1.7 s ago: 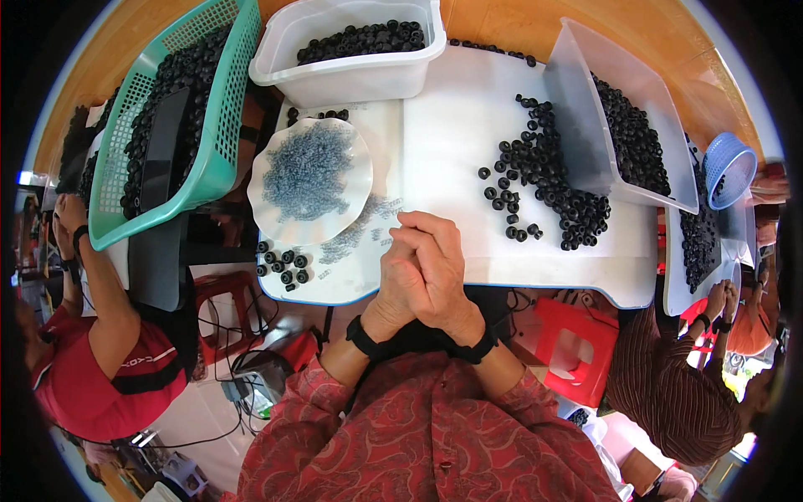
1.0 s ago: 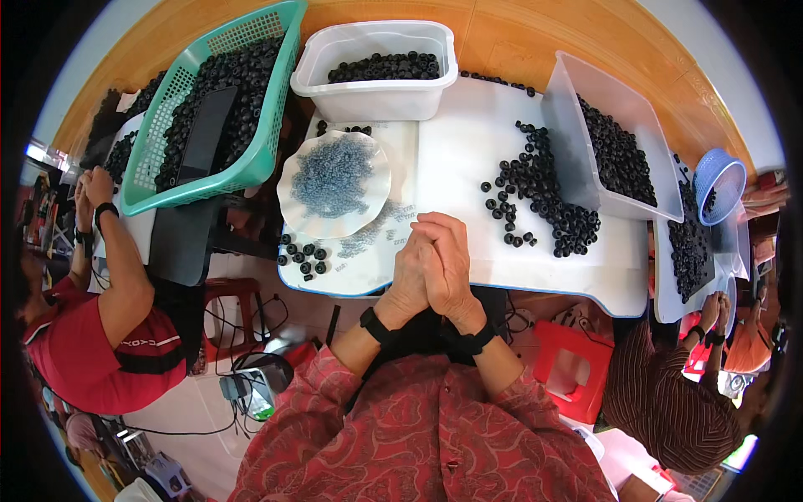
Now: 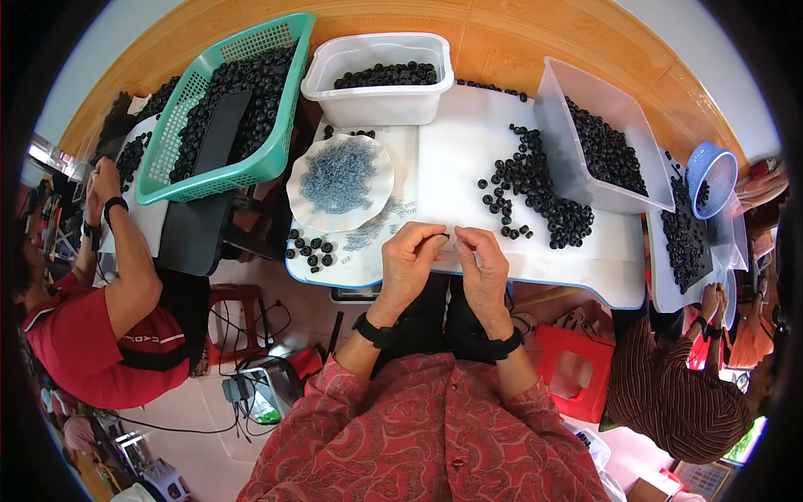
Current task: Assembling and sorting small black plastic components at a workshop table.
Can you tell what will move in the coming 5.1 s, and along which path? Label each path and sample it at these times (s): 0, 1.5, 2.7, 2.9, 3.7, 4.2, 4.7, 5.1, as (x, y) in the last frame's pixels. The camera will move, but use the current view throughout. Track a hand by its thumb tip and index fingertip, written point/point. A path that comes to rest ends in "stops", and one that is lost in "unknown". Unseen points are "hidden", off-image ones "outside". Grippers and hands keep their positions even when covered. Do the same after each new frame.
small round black plastic component: (445, 235) (453, 257) (447, 260) (448, 264) (447, 270) stops
left hand: (442, 239)/(441, 228) (445, 263)/(452, 243) (440, 268)/(448, 249) (438, 267)/(448, 250) (438, 269)/(447, 263) (441, 272)/(450, 263) (446, 283)/(455, 268) (446, 280)/(455, 270)
right hand: (461, 246)/(460, 230) (460, 271)/(463, 258) (455, 270)/(452, 267) (455, 272)/(454, 274) (446, 277)/(452, 280) (454, 275)/(452, 295) (466, 266)/(456, 293) (456, 268)/(459, 291)

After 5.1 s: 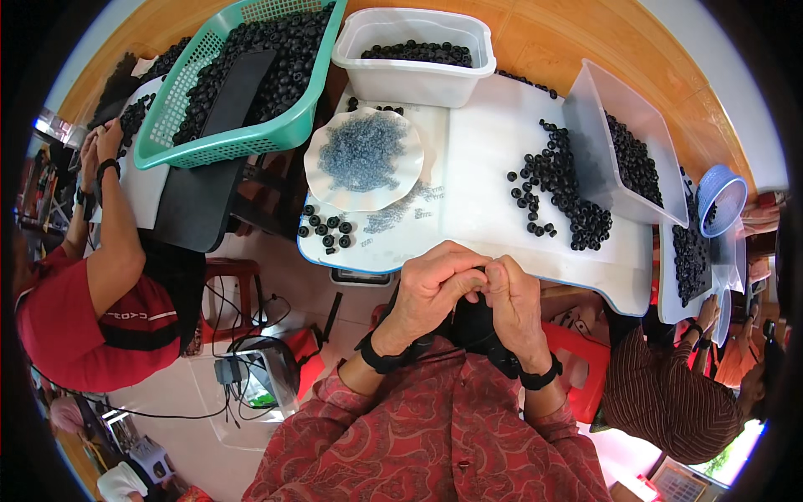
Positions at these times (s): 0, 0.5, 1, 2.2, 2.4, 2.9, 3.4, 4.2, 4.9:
right hand: (491, 262)/(488, 285) (498, 263)/(485, 290) (502, 265)/(481, 293) (492, 282)/(489, 266) stops

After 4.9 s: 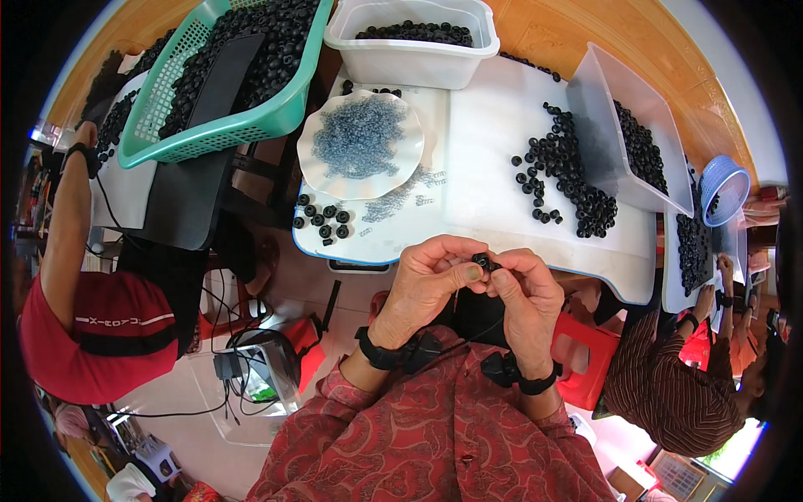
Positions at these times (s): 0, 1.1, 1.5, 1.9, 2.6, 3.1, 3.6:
left hand: (473, 271)/(481, 244) (477, 278)/(481, 259) (482, 285)/(485, 264) (485, 277)/(486, 259) (482, 274)/(484, 256) (477, 275)/(485, 257) (478, 263)/(486, 246)

